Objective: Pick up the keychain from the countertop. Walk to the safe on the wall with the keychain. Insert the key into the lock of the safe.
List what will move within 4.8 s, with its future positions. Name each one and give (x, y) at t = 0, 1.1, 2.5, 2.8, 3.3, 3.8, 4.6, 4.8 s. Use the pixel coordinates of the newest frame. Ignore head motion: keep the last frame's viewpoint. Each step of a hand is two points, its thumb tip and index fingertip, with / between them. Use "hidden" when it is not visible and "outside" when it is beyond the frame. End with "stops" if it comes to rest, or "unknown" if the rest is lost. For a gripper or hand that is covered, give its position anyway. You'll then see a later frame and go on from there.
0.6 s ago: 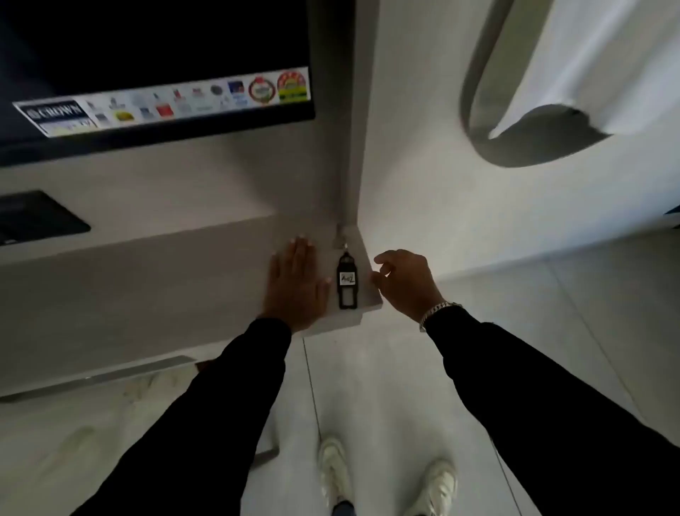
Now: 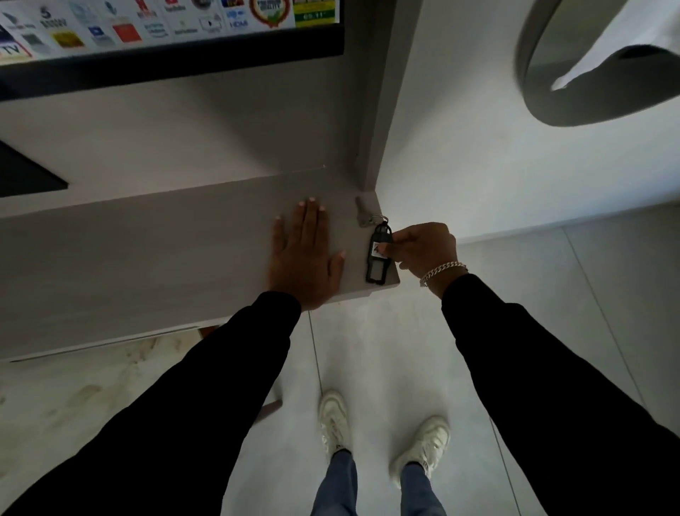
black keychain tag labeled 402 with keys: (379, 250) outside outside outside outside outside outside outside
left hand: (339, 252)/(318, 210) outside outside outside outside outside unknown
right hand: (378, 246)/(387, 249) outside outside outside outside outside outside outside

